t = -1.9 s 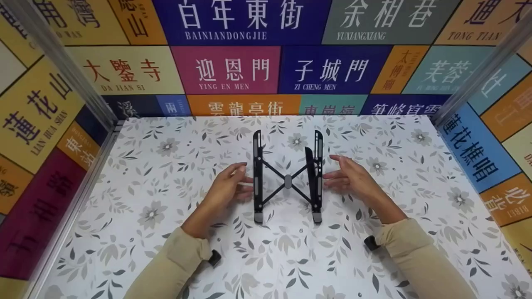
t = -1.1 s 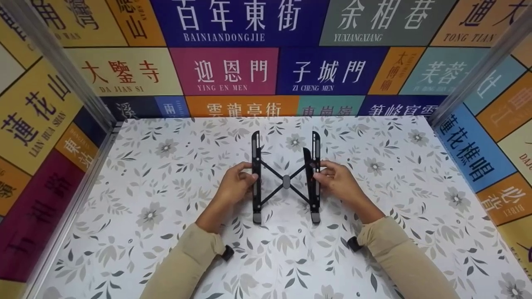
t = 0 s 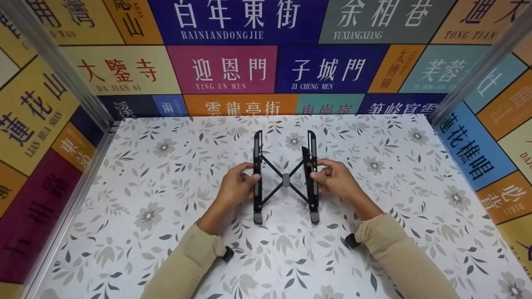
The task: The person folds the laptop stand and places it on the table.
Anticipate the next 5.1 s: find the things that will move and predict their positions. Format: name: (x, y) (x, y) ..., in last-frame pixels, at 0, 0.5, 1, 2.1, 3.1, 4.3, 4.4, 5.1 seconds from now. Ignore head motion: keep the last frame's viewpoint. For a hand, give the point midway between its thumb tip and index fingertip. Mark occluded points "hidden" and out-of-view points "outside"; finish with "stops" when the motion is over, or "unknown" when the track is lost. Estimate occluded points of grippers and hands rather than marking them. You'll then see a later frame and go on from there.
black folding laptop stand: (286, 180) (287, 178) (287, 175) (289, 171) (290, 170) (283, 171) stops
left hand: (265, 168) (267, 168) (270, 168) (279, 166) (290, 166) (291, 184) (295, 186) (299, 191)
right hand: (314, 166) (314, 166) (311, 166) (306, 166) (299, 165) (290, 157) (289, 146) (278, 129)

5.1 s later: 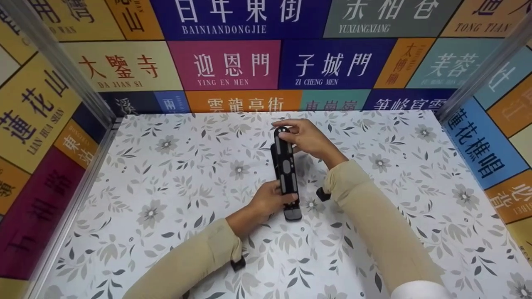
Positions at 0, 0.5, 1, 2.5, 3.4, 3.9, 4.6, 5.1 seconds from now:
left hand: (302, 189) (302, 190) (302, 191) (284, 197) (276, 189) (275, 185) (258, 195) (259, 195)
right hand: (282, 126) (282, 128) (284, 127) (304, 136) (309, 138) (309, 136) (306, 151) (307, 162)

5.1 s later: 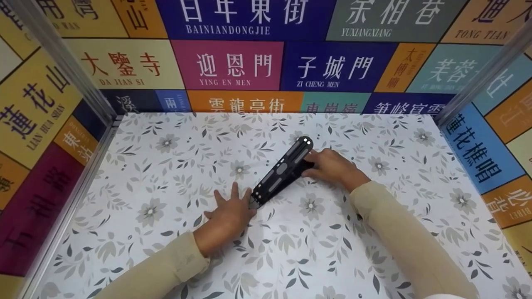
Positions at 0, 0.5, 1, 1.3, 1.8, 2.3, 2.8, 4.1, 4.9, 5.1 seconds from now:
left hand: (259, 195) (258, 194) (258, 190) (255, 186) (252, 175) (249, 169) (252, 162) (270, 163) (275, 163) (275, 161)
right hand: (307, 164) (306, 163) (308, 163) (309, 164) (314, 168) (320, 182) (320, 186) (317, 176) stops

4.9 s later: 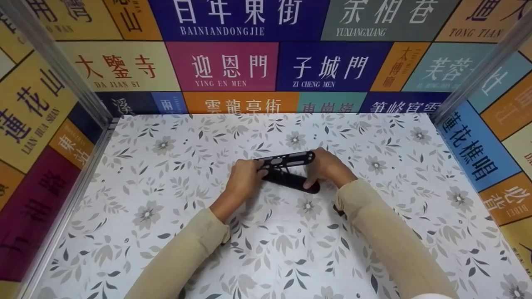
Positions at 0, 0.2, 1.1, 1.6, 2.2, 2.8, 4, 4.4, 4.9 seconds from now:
left hand: (271, 164) (271, 162) (270, 156) (276, 153) (283, 150) (285, 149) (286, 150) (281, 151) (270, 157)
right hand: (311, 174) (312, 177) (313, 190) (307, 196) (301, 193) (298, 194) (293, 199) (299, 195) (308, 155)

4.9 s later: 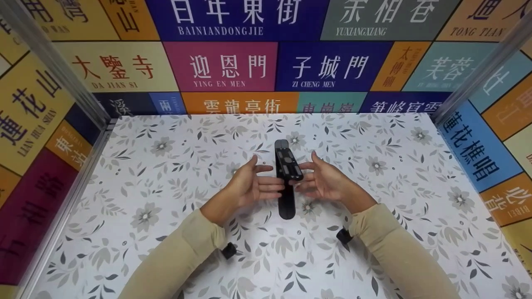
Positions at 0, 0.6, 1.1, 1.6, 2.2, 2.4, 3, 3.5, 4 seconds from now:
black folding laptop stand: (287, 169) (287, 168) (286, 166) (286, 168) (285, 176) stops
left hand: (270, 158) (276, 158) (281, 150) (289, 156) (286, 170) (285, 174) (290, 181) (291, 192) (292, 192)
right hand: (308, 156) (306, 156) (302, 150) (296, 154) (294, 167) (294, 169) (292, 178) (296, 192) (298, 192)

